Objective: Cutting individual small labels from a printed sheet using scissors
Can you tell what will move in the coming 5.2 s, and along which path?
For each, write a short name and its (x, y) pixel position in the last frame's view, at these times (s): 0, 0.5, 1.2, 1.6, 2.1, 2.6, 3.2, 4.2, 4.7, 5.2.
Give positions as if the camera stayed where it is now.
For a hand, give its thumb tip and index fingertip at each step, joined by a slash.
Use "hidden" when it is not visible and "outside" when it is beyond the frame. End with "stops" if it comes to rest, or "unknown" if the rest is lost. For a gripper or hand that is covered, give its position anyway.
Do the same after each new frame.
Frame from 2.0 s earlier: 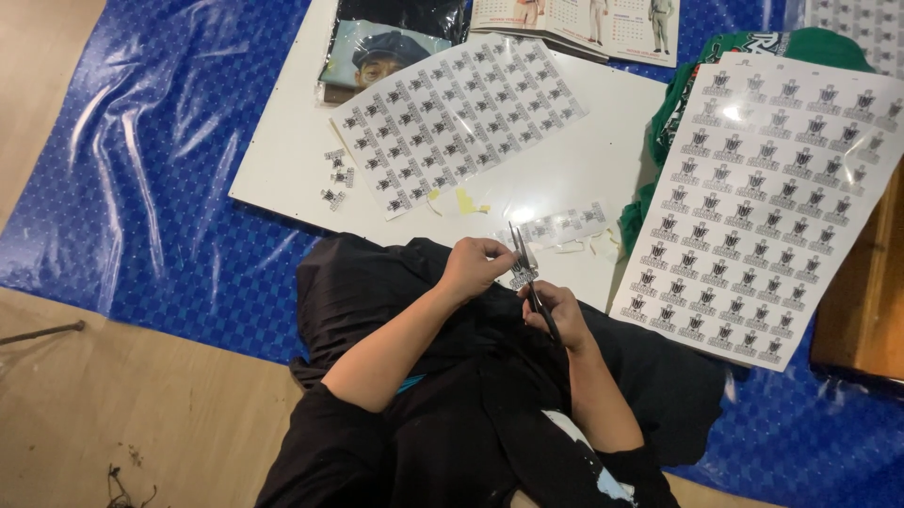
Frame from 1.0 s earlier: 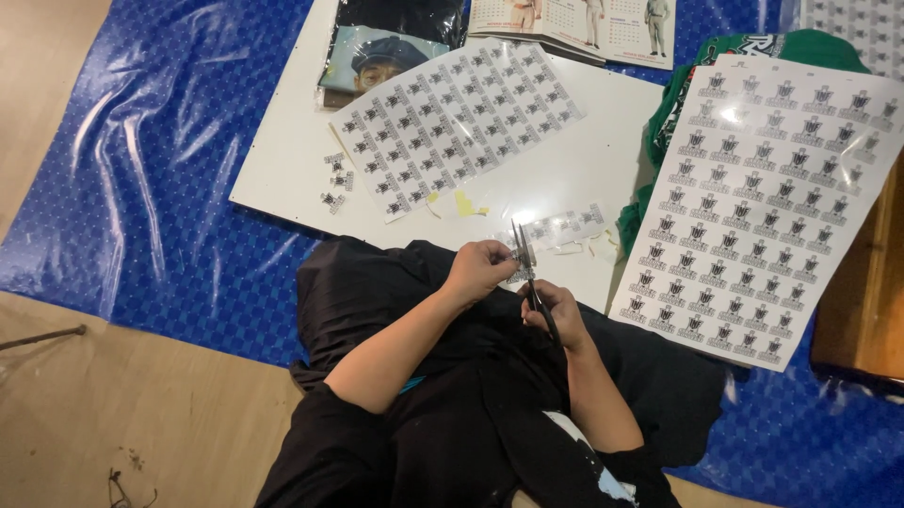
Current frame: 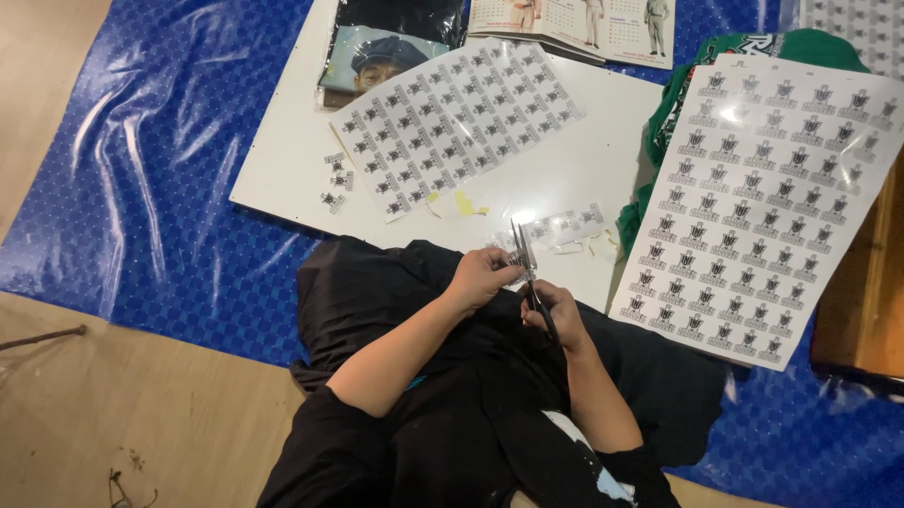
black-handled scissors: (531, 284) (532, 280) (523, 283) (524, 283) (508, 279) stops
small printed label: (516, 262) (515, 269) (506, 266) (506, 267) (492, 255) (493, 257) stops
left hand: (519, 273)/(514, 274) (512, 265)/(512, 263) (494, 266)/(499, 266) (497, 263)/(500, 262) (495, 255)/(492, 260) (490, 256)/(489, 260) (490, 256)/(486, 263) (491, 260)/(490, 264) stops
right hand: (523, 317)/(520, 297) (525, 315)/(522, 295) (523, 322)/(515, 301) (524, 322)/(515, 300) (507, 304)/(497, 293) (505, 308)/(495, 293) (518, 302)/(494, 293) (509, 311)/(497, 295) stops

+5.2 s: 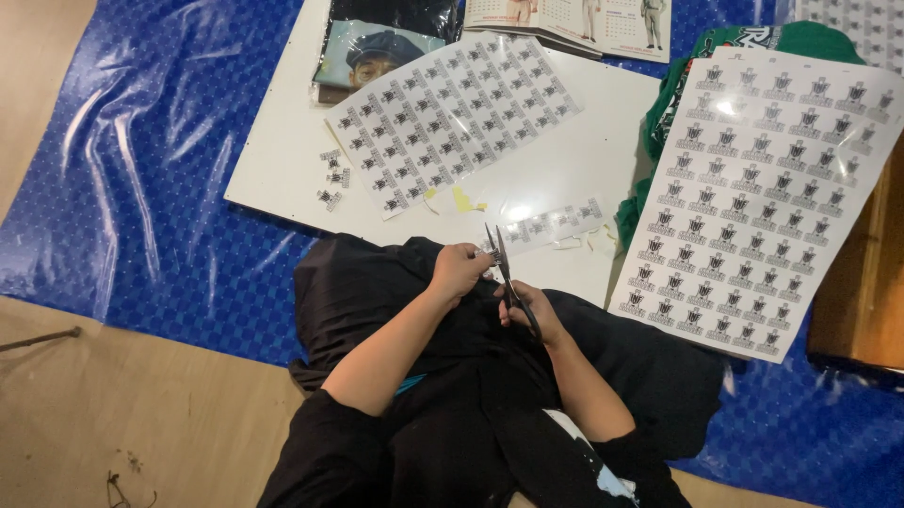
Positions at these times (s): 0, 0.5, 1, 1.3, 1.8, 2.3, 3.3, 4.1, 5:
small printed label: (492, 261) (493, 262) (500, 262) (505, 268) (503, 267) (499, 274) (510, 275) stops
left hand: (490, 264)/(489, 270) (489, 266)/(489, 269) (491, 266)/(492, 269) (497, 272)/(498, 277) (492, 266)/(496, 270) (488, 268)/(491, 270) (499, 272)/(501, 277) (506, 270)/(504, 278) (507, 270)/(503, 277)

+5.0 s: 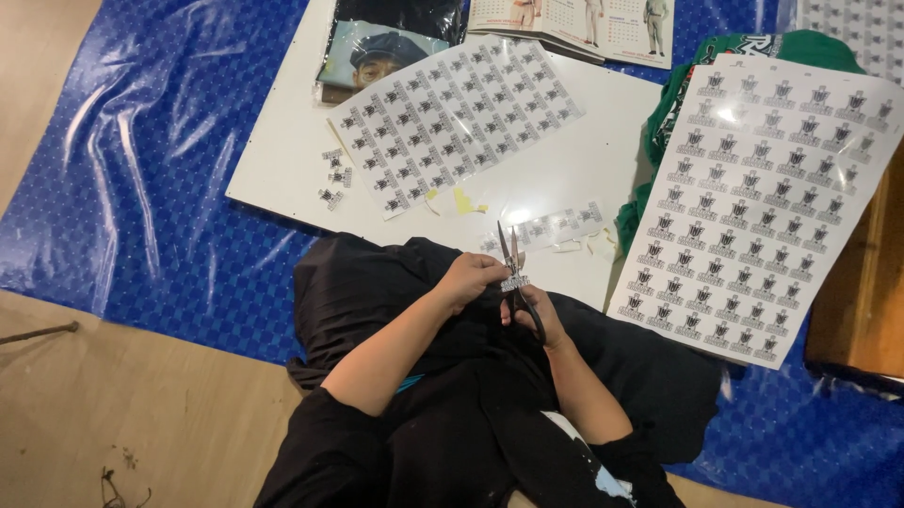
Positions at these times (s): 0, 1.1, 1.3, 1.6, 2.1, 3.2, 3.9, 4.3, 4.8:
small printed label: (514, 278) (513, 281) (511, 281) (511, 282) (505, 281) (501, 278) (497, 283) stops

